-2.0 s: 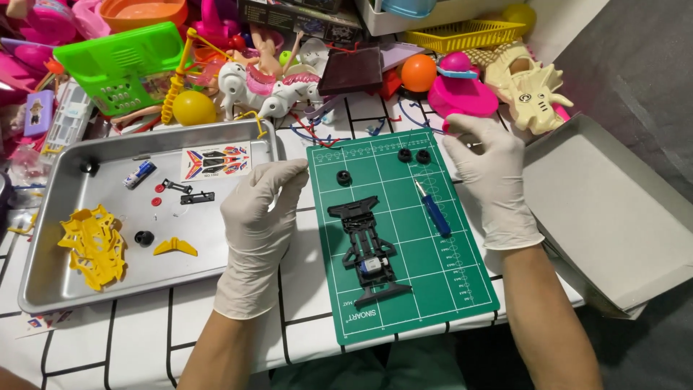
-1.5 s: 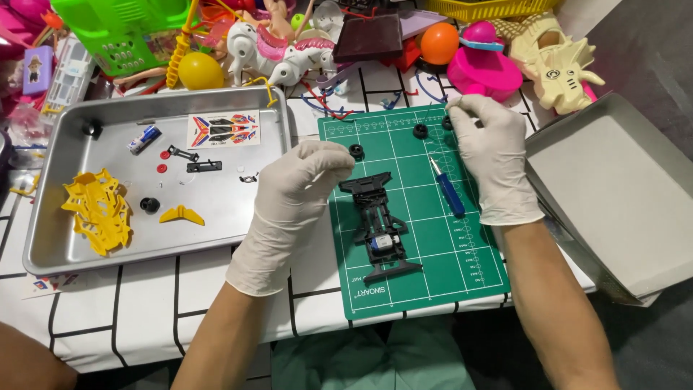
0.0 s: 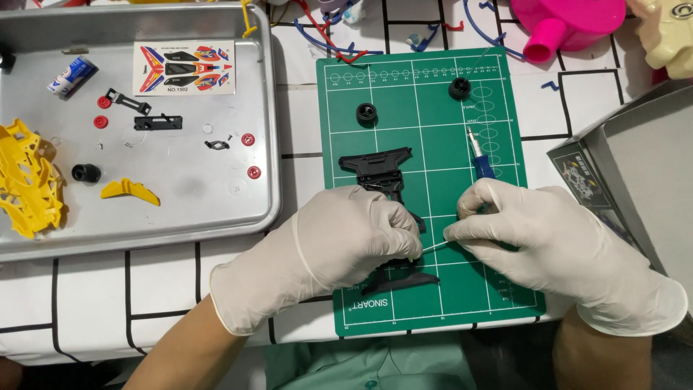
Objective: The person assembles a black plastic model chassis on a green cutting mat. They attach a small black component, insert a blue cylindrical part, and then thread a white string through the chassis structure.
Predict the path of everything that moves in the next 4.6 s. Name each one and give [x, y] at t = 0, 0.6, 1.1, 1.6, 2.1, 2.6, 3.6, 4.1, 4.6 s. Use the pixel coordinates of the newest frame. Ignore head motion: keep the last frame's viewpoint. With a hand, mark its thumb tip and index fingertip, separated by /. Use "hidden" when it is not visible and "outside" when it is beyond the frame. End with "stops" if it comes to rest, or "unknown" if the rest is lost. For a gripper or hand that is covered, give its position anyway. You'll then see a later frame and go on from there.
black wheel with thin metal axle: [442, 245] [441, 247] [440, 248] [435, 249] [429, 250] [426, 252] [417, 261] stops
left hand: [384, 237]/[410, 253] [408, 245]/[396, 253] [403, 250]/[396, 254] [405, 256]/[399, 251] [382, 254]/[398, 248] [392, 248]/[394, 246] [396, 250]/[378, 247] [396, 261]/[384, 254] [394, 260]/[385, 254]
right hand: [468, 242]/[454, 236] [462, 246]/[448, 236] [463, 244]/[447, 238] [463, 242]/[444, 234] [459, 243]/[439, 233] [447, 250]/[428, 233] [455, 250]/[432, 247] [461, 245]/[430, 242] [445, 245]/[426, 241]

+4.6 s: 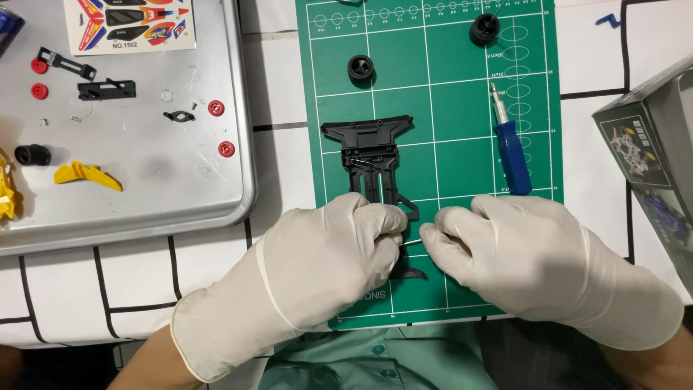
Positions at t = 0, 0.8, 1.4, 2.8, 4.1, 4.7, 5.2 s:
black plastic model chassis: [374, 195] [369, 195] [370, 193] [375, 182] [369, 170] stops
black wheel with thin metal axle: [417, 242] [414, 240] [415, 237] [411, 231] [408, 222] stops
left hand: [391, 251]/[382, 241] [390, 252]/[377, 238] [364, 242]/[379, 234] [384, 234]/[391, 214] [380, 235]/[388, 205] [377, 236]/[392, 209] [377, 238]/[393, 209]
right hand: [453, 230]/[431, 224] [465, 239]/[435, 229] [462, 228]/[427, 225] [440, 225]/[421, 224] [424, 225]/[420, 220] [427, 214]/[415, 215] [423, 218]/[412, 217]

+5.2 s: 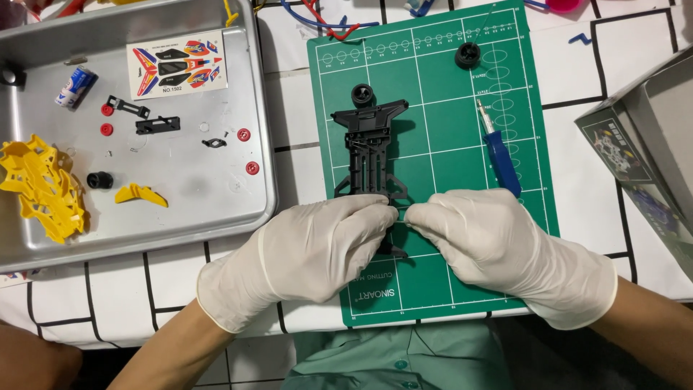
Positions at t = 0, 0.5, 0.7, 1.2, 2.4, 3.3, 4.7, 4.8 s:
black plastic model chassis: [369, 180] [372, 179] [372, 179] [371, 179] [359, 167] [361, 167] [375, 163] [375, 162]
black wheel with thin metal axle: [402, 222] [402, 222] [401, 222] [400, 221] [415, 206] [413, 203] [419, 198] [420, 199]
left hand: [377, 236]/[389, 209] [376, 234]/[390, 211] [377, 235]/[389, 210] [375, 235]/[388, 210] [349, 204]/[380, 194] [377, 215]/[385, 186] [392, 240]/[388, 182] [394, 242]/[386, 185]
right hand: [418, 217]/[408, 217] [434, 216]/[411, 221] [436, 218]/[412, 223] [437, 219]/[413, 226] [423, 200]/[415, 197] [430, 185]/[414, 191] [440, 188]/[422, 188] [434, 189]/[425, 188]

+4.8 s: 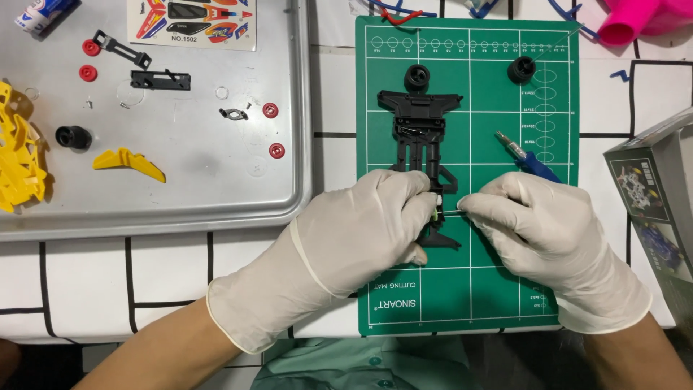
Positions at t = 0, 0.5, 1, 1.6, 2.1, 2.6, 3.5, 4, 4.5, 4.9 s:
left hand: [424, 254]/[429, 195] [409, 218]/[429, 198] [435, 226]/[432, 198] [414, 218]/[434, 203] [424, 215]/[433, 207] [423, 220]/[438, 201] [415, 210]/[429, 196] [423, 205]/[424, 201] [422, 207]/[425, 197] [408, 202]/[424, 198]
right hand: [472, 204]/[464, 202] [470, 209]/[464, 205] [471, 206]/[463, 206] [459, 212]/[459, 207] [479, 201]/[454, 208] [484, 195]/[455, 206] [470, 207]/[466, 200] [458, 204]/[459, 204] [461, 197]/[456, 207] [469, 192]/[454, 206]

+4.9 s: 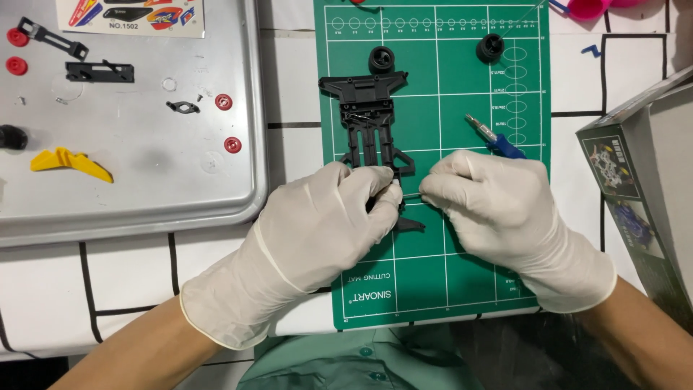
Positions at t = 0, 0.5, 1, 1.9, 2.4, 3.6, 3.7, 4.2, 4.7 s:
black plastic model chassis: [370, 152] [366, 151] [369, 148] [391, 150] [394, 156] [380, 159] stops
black wheel with thin metal axle: [417, 195] [411, 193] [422, 190] [441, 194] [444, 212] [438, 209] [438, 209] [428, 206] [416, 205]
left hand: [374, 190]/[390, 185] [370, 190]/[388, 183] [367, 189]/[390, 172] [388, 214]/[404, 182] [405, 203]/[403, 187] [386, 208]/[395, 199] [381, 206]/[398, 201] [378, 213]/[402, 202] [373, 204]/[403, 190]
right hand: [439, 177]/[423, 192] [423, 180]/[416, 187] [427, 198]/[423, 176] [463, 199]/[447, 188] [448, 217]/[455, 205] [451, 204]/[449, 200] [449, 206]/[449, 198] [455, 210]/[438, 197] [445, 197]/[428, 190]

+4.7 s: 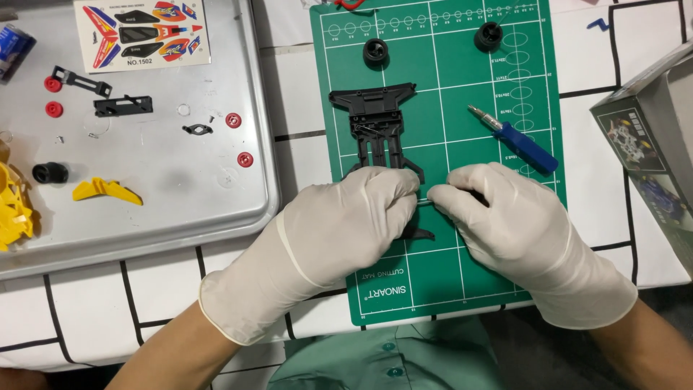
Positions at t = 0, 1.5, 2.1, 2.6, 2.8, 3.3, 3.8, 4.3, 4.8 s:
black plastic model chassis: [380, 160] [372, 164] [366, 162] [367, 174] [367, 168] [370, 177] [369, 173] [367, 171] [362, 174]
black wheel with thin metal axle: [426, 200] hidden [419, 201] [419, 197] [417, 203] [417, 208] [414, 211] [410, 211] [407, 212]
left hand: [382, 203]/[410, 188] [371, 200]/[379, 224] [385, 196]/[376, 208] [391, 228]/[406, 196] [399, 242]/[387, 198] [399, 231]/[390, 206] [398, 237]/[388, 205] [404, 241]/[387, 209] [399, 241]/[382, 207]
right hand: [455, 191]/[437, 185] [435, 198]/[426, 200] [424, 190]/[423, 194] [430, 186]/[429, 196] [425, 192]/[422, 192] [425, 199]/[421, 198] [427, 200]/[419, 199] [440, 194]/[418, 203] [445, 194]/[415, 201]

